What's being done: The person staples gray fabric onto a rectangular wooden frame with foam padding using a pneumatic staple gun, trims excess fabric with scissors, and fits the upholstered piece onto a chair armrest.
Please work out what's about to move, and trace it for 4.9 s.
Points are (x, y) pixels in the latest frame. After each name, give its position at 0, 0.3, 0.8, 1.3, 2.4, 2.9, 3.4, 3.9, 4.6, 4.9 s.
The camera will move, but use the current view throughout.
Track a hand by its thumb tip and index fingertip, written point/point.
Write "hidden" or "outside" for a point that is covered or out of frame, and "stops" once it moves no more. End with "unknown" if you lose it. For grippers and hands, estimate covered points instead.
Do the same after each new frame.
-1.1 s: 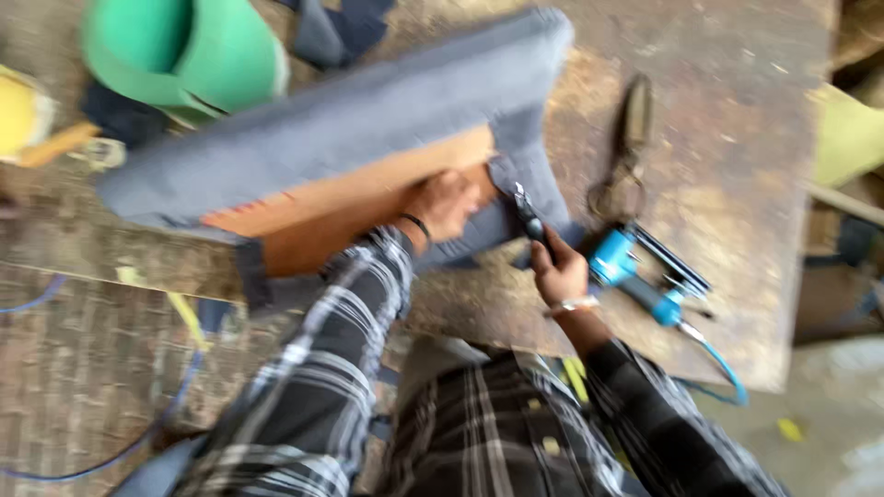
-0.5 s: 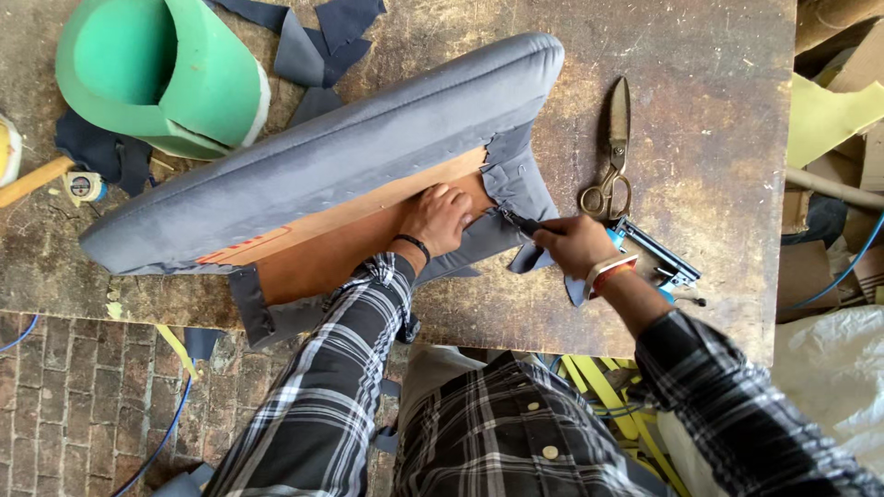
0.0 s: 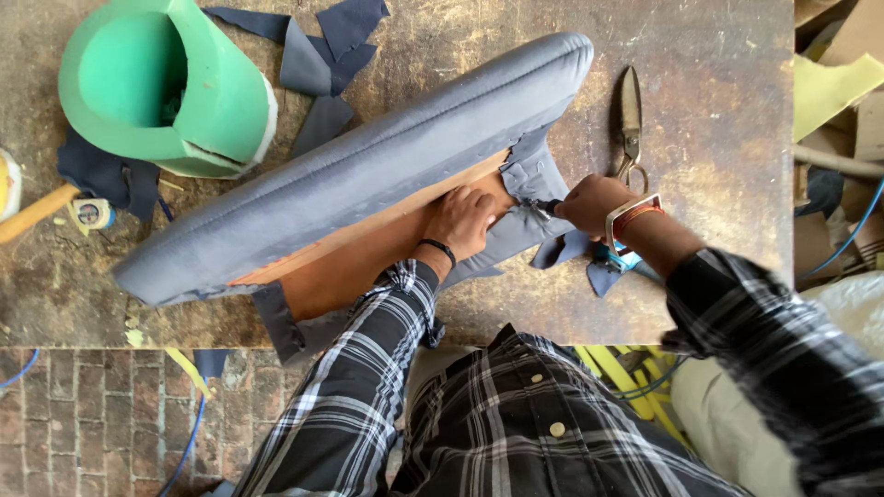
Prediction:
gray upholstered wooden frame: (366, 193) (373, 196) (371, 200) (371, 207) (358, 215) (355, 204) (352, 202) stops
black-handled pliers: (548, 207) (553, 220) (557, 220) (542, 220) (540, 238) (544, 229) (531, 226) (573, 212) (546, 188) (551, 194)
left hand: (490, 217)/(486, 212) (491, 222)/(488, 215) (493, 222)/(488, 217) (489, 225)/(487, 223) (486, 226)/(483, 227) (482, 225)/(486, 217) (485, 226)/(480, 223) (482, 221)/(475, 217) (476, 212)/(465, 212) (477, 214)/(465, 212)
right hand: (558, 210)/(571, 221) (565, 222)/(567, 224) (570, 225)/(569, 222) (549, 221)/(563, 236) (545, 256)/(554, 242) (543, 239)/(546, 224) (539, 244)/(540, 224) (586, 221)/(577, 202) (570, 191)/(557, 185) (568, 199)/(555, 196)

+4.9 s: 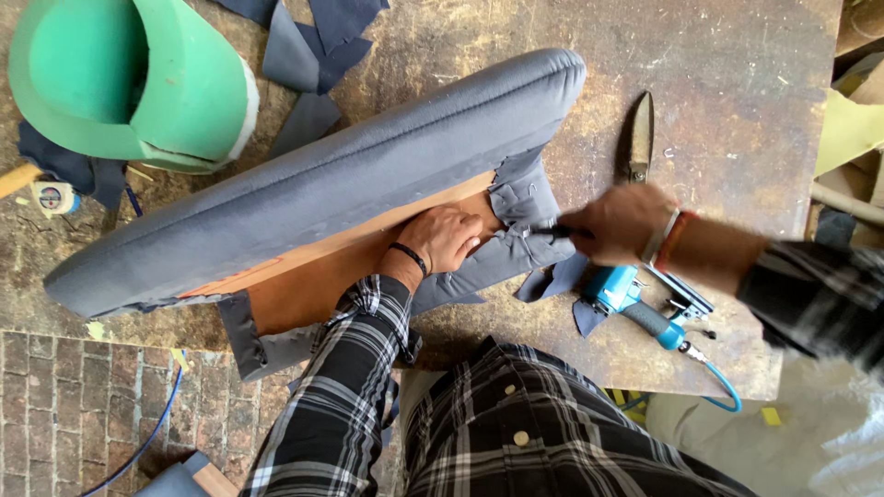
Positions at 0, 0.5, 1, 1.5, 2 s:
black-handled pliers: (559, 231) (544, 243) (543, 244) (554, 248) (569, 245)
right hand: (578, 240)/(564, 232) (566, 262)/(565, 250) (566, 266)/(571, 257) (574, 258)/(562, 244) (579, 251)/(572, 241)

